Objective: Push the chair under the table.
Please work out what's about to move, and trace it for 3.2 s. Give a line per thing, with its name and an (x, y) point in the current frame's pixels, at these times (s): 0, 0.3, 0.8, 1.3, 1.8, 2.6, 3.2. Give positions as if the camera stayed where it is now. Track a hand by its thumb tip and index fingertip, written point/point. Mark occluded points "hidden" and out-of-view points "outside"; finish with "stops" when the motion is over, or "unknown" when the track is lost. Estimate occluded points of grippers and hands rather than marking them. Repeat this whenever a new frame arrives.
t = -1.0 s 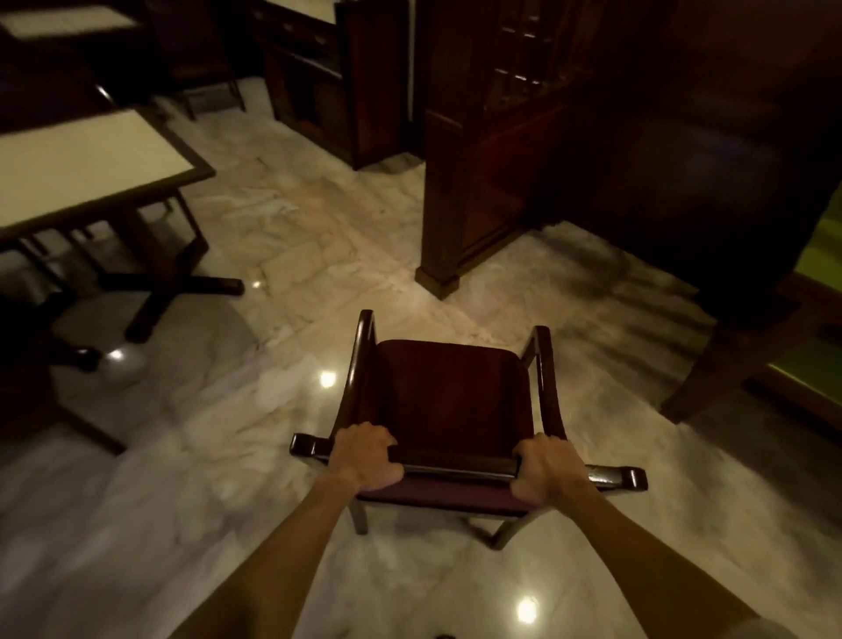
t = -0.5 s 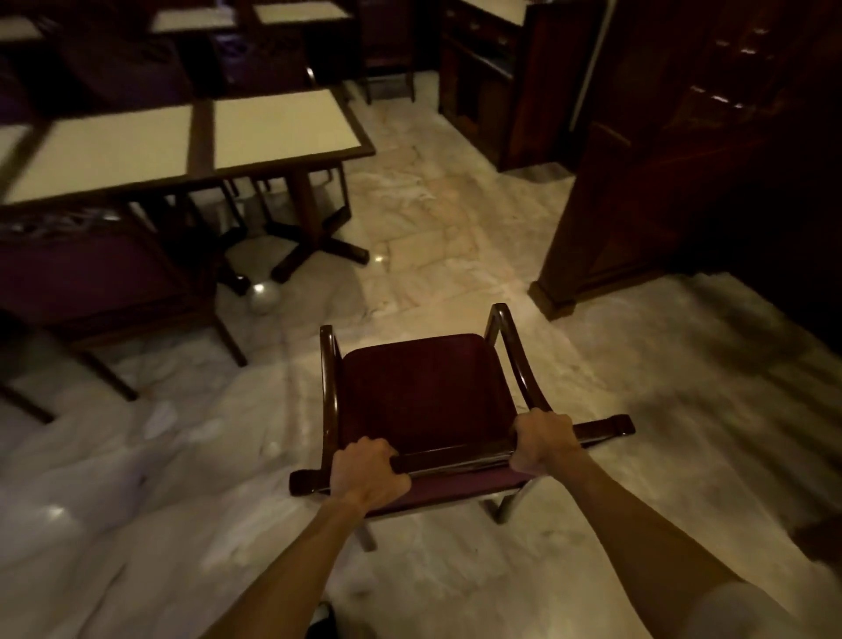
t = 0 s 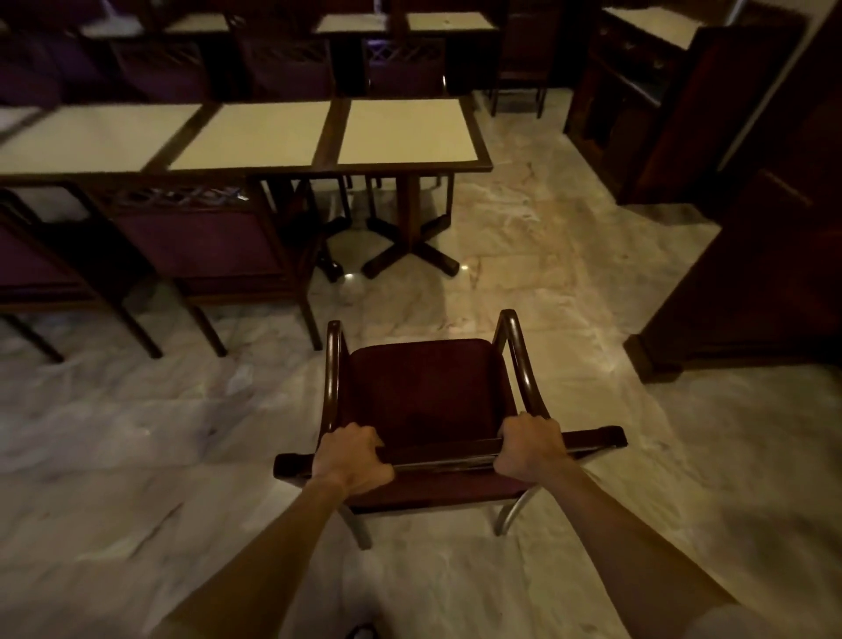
wooden armchair with maroon upholstery: (430, 422) (421, 368) (404, 268) (395, 219) (394, 188) (395, 172) (385, 138)
left hand: (398, 462)/(386, 454) (381, 401)/(376, 399) (375, 287)/(369, 290) (369, 234)/(366, 241) (370, 202)/(365, 208) (370, 181)/(369, 187) (373, 128)/(376, 126)
right hand: (501, 459)/(500, 450) (478, 396)/(478, 393) (447, 286)/(450, 286) (435, 235)/(438, 235) (432, 200)/(433, 201) (429, 180)/(430, 183) (400, 122)/(391, 116)

